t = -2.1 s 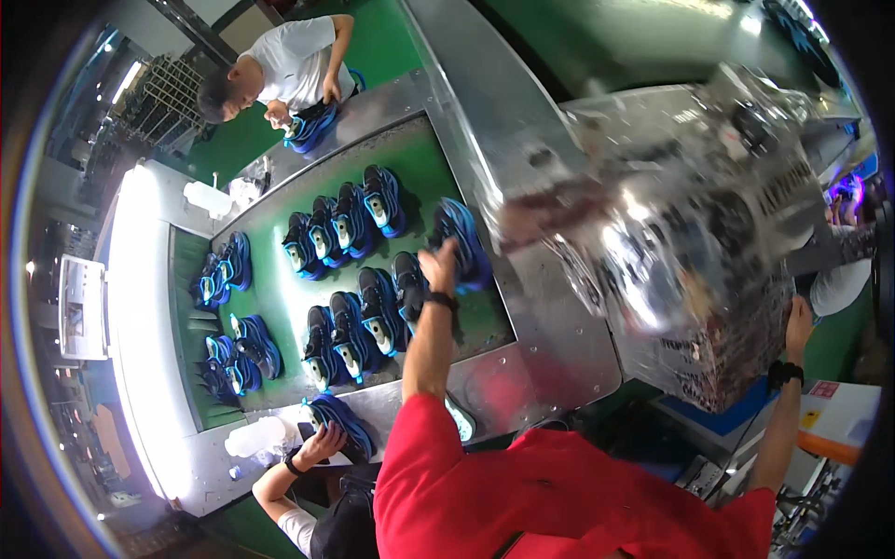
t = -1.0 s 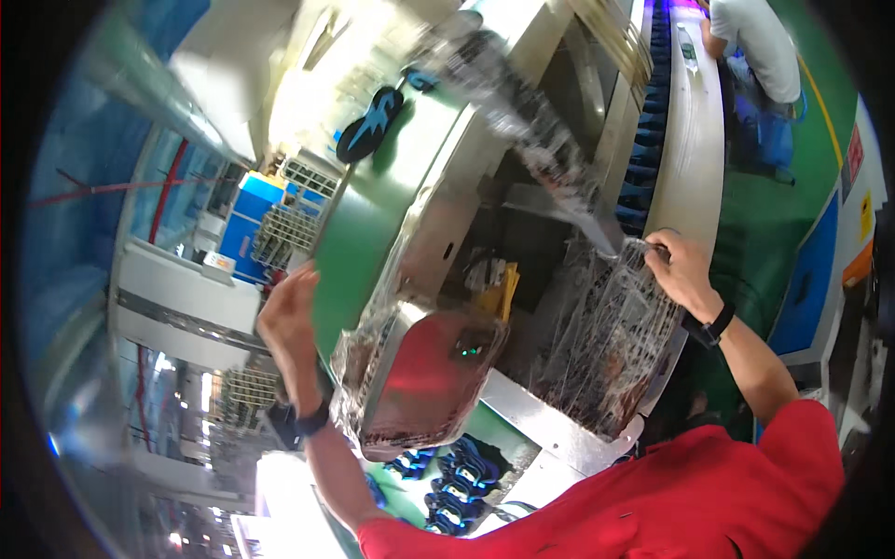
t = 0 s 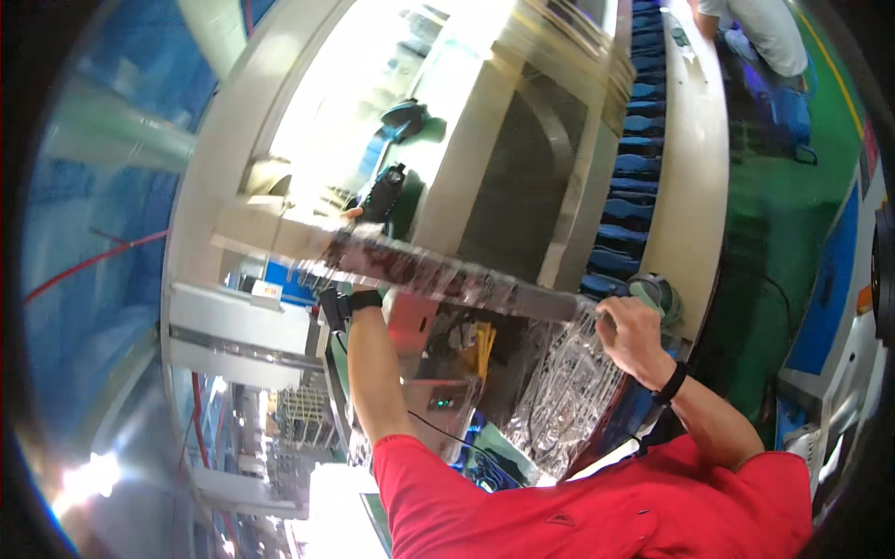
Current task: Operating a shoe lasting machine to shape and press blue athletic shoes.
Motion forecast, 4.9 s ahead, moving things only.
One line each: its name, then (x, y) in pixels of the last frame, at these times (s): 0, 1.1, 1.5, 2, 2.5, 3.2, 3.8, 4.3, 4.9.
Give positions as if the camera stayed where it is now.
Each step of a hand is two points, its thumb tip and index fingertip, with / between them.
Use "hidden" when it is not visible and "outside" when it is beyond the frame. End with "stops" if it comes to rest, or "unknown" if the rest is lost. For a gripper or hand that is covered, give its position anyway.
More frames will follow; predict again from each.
black and blue athletic shoe: (382, 193) (571, 403) (557, 394) (553, 395) hidden hidden hidden hidden hidden
left hand: (366, 229)/(355, 217) (550, 404)/(520, 376) (557, 410)/(522, 382) (537, 414)/(513, 381) unknown
right hand: (604, 320)/(605, 311) (566, 441)/(566, 375) (562, 405)/(539, 360) (571, 422)/(573, 387) unknown

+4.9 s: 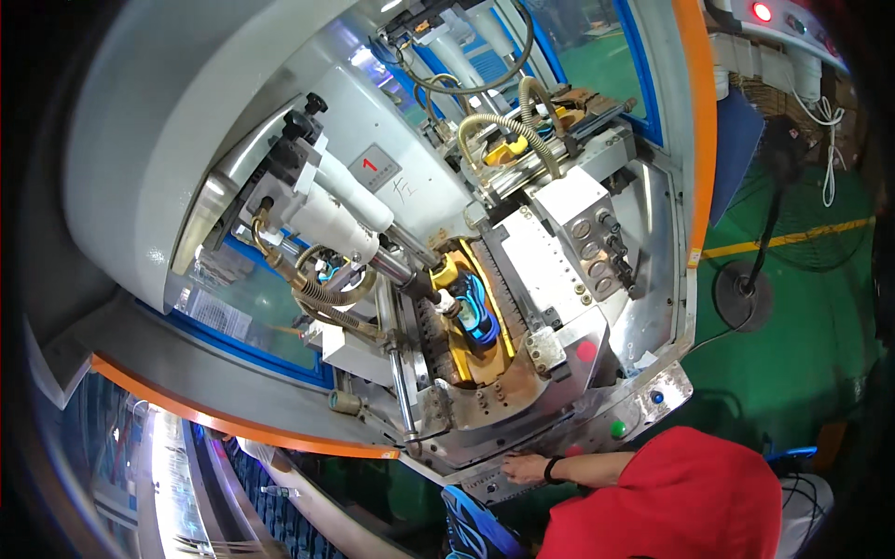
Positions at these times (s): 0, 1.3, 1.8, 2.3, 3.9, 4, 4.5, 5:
black and blue athletic shoe: (480, 528) outside outside outside hidden hidden hidden hidden
black and blue athletic shoe: hidden hidden hidden hidden (551, 357) (559, 349) (531, 263) (485, 325)
black and blue athletic shoe: hidden hidden hidden hidden (406, 426) (411, 408) (360, 392) (426, 524)
left hand: outside/(472, 555) outside outside outside (480, 357)/(473, 358) (479, 340)/(470, 345) (475, 348)/(477, 348) outside

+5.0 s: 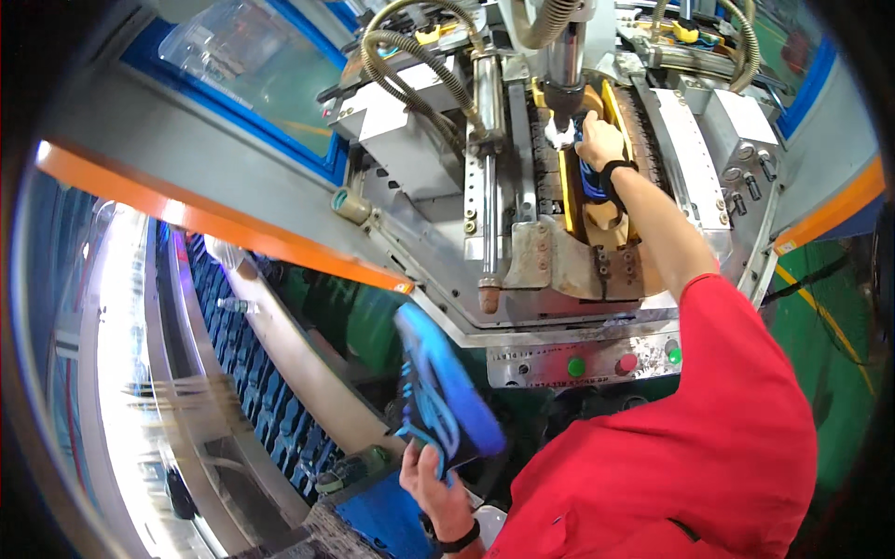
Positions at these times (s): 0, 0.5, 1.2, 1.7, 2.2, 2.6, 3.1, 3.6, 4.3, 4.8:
black and blue athletic shoe: hidden hidden hidden hidden hidden hidden hidden (728, 249) (599, 137) (578, 275)
black and blue athletic shoe: (441, 391) (479, 474) outside outside outside stops
black and blue athletic shoe: outside outside outside outside outside outside outside (521, 415) (764, 215) (607, 148)
left hand: (448, 468)/(429, 447) (516, 505)/(489, 502) outside outside outside outside outside (487, 449)/(477, 385) (598, 160)/(582, 156) (534, 329)/(533, 317)
right hand: (582, 138)/(594, 123) (562, 325)/(558, 318) (359, 446)/(349, 446) outside unknown

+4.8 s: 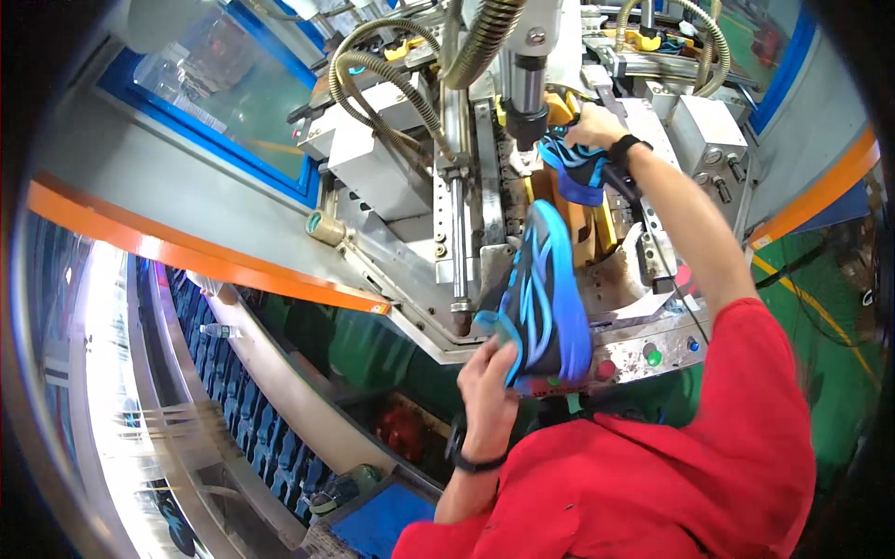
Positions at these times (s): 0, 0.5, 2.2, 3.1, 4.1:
black and blue athletic shoe: (543, 296) (445, 472) outside hidden hidden
black and blue athletic shoe: hidden hidden hidden outside (753, 246)
left hand: (507, 346)/(506, 333) (467, 506)/(455, 497) outside outside (586, 171)/(560, 172)
right hand: (573, 139)/(583, 126) (546, 228)/(544, 200) outside outside (757, 274)/(770, 239)

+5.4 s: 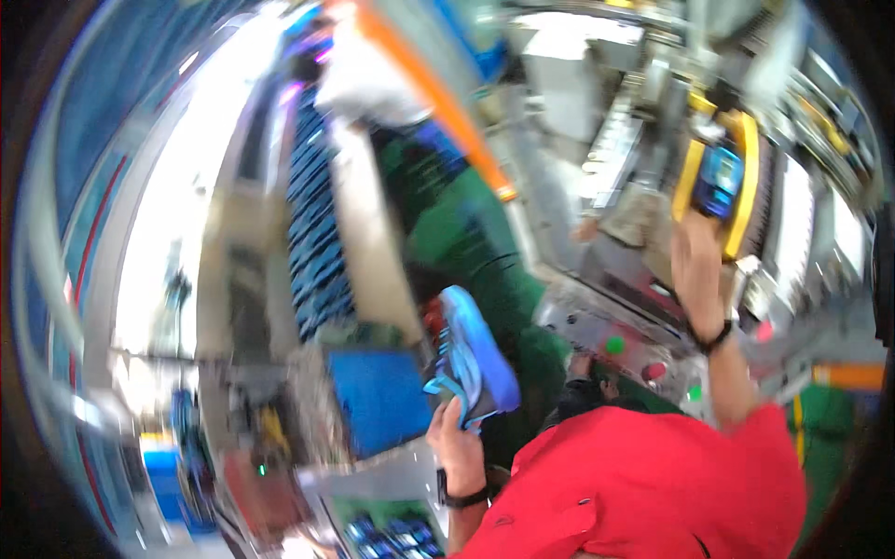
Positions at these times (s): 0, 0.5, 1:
black and blue athletic shoe: (471, 356) (488, 437) (416, 493)
left hand: (467, 414)/(461, 395) (484, 467)/(486, 458) (424, 507)/(426, 506)
right hand: (679, 242)/(678, 221) (602, 301)/(600, 295) (264, 341)/(251, 334)

